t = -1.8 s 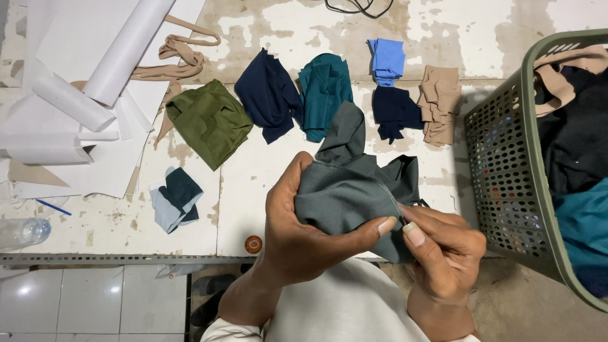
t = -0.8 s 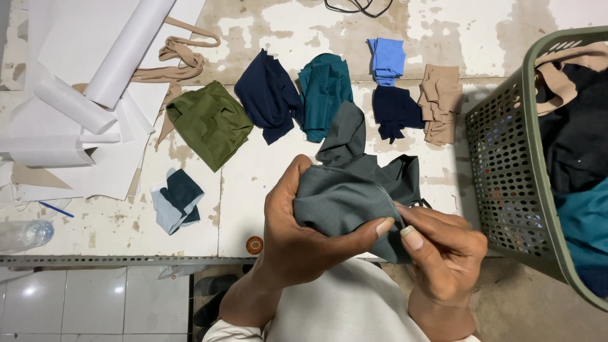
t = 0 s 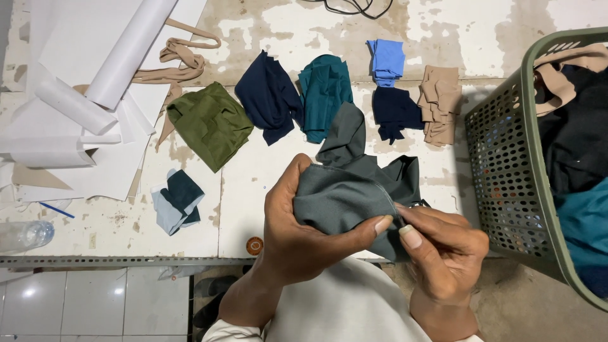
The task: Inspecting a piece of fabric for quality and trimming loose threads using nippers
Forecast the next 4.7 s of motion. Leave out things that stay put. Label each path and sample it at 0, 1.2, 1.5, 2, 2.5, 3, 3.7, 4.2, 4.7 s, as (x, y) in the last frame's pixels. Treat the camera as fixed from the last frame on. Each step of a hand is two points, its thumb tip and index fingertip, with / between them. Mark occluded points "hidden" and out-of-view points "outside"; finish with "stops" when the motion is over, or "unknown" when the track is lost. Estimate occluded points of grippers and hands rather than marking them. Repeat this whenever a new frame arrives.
left hand: (382, 222)/(330, 197) (383, 222)/(335, 193) (382, 220)/(335, 190) (378, 220)/(339, 197) (382, 221)/(351, 189) (382, 223)/(333, 206) (382, 219)/(327, 209) (382, 219)/(340, 203) (382, 222)/(329, 213)

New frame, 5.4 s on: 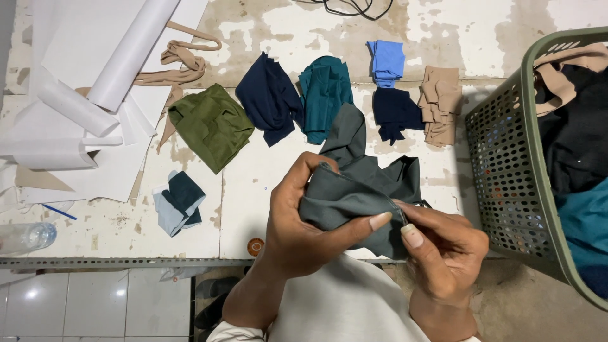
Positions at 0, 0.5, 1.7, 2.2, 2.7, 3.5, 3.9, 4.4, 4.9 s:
left hand: (380, 219)/(337, 186) (379, 216)/(365, 181) (383, 223)/(365, 186) stops

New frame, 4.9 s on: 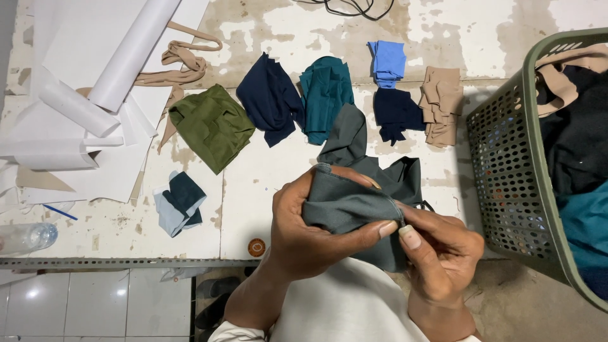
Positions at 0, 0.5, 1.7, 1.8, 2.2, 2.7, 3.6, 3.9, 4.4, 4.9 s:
left hand: (387, 225)/(368, 190) (389, 225)/(369, 188) (388, 219)/(374, 193) (388, 219)/(375, 193) (391, 218)/(377, 192) (392, 217)/(379, 192) (395, 221)/(380, 193) stops

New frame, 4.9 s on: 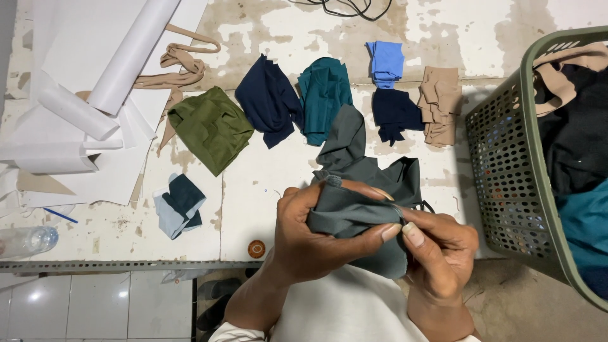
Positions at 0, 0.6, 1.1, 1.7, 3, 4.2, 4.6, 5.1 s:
dark grey fabric piece: (359, 203) (356, 198) (357, 189) (350, 208) (337, 227) (340, 219) stops
small thread nippers: (404, 221) (406, 226) (409, 230) (409, 239) (397, 284) (390, 259) (388, 256) (390, 252)
left hand: (390, 229)/(378, 199) (381, 220)/(367, 217) (365, 209)/(355, 220) (367, 231)/(345, 242) (362, 263)/(360, 253) (365, 261)/(361, 250) (366, 257)/(351, 262) (369, 256)/(344, 261)
right hand: (410, 233)/(402, 209) (414, 234)/(408, 208) (388, 233)/(395, 223) (420, 233)/(399, 204) (375, 300)/(392, 250) (392, 269)/(395, 240) (391, 266)/(393, 237) (393, 262)/(394, 235)

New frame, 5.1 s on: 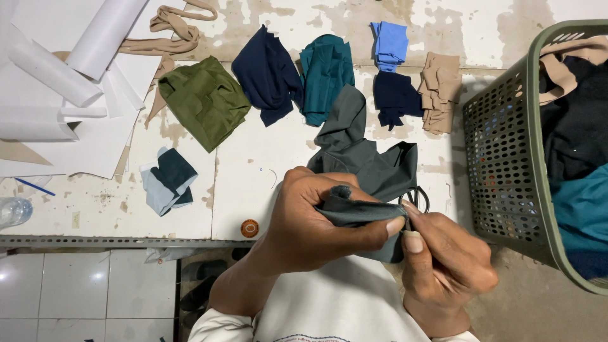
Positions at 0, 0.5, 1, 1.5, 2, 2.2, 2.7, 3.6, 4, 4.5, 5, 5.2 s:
small thread nippers: (408, 223) (413, 219) (412, 220) (418, 214) (411, 214) (408, 212) (405, 210) (409, 208) (407, 207) (410, 207) (403, 213) (400, 210)
left hand: (396, 222)/(366, 229) (396, 218)/(370, 222) (401, 221)/(369, 225) (398, 216)/(372, 218) (395, 211)/(385, 207) (394, 213)/(389, 205) (395, 211)/(391, 210) (395, 208)/(387, 210) (397, 209)/(389, 211) (397, 211)/(386, 205) (386, 206)/(382, 197) (385, 209)/(387, 195)
right hand: (411, 232)/(411, 207) (417, 227)/(417, 200) (414, 230)/(412, 202) (421, 223)/(421, 197) (417, 224)/(412, 195) (413, 220)/(410, 195) (411, 216)/(408, 196) (414, 214)/(413, 194) (411, 214)/(410, 190) (415, 214)/(411, 193) (413, 220)/(404, 197) (407, 217)/(399, 195)

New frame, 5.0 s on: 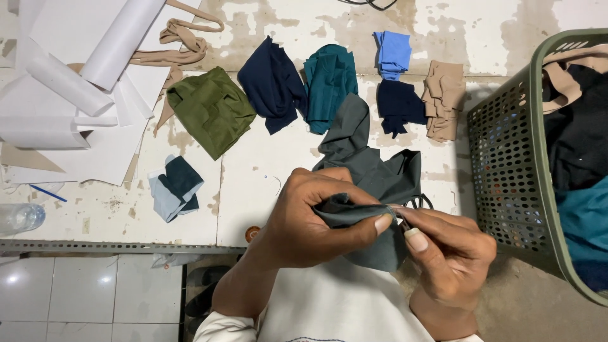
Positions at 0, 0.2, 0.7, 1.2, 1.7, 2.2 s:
left hand: (385, 219)/(381, 210) (384, 222)/(386, 208) (389, 228)/(389, 211) (393, 228)/(397, 209) (390, 227)/(393, 211) (390, 220)/(389, 213)

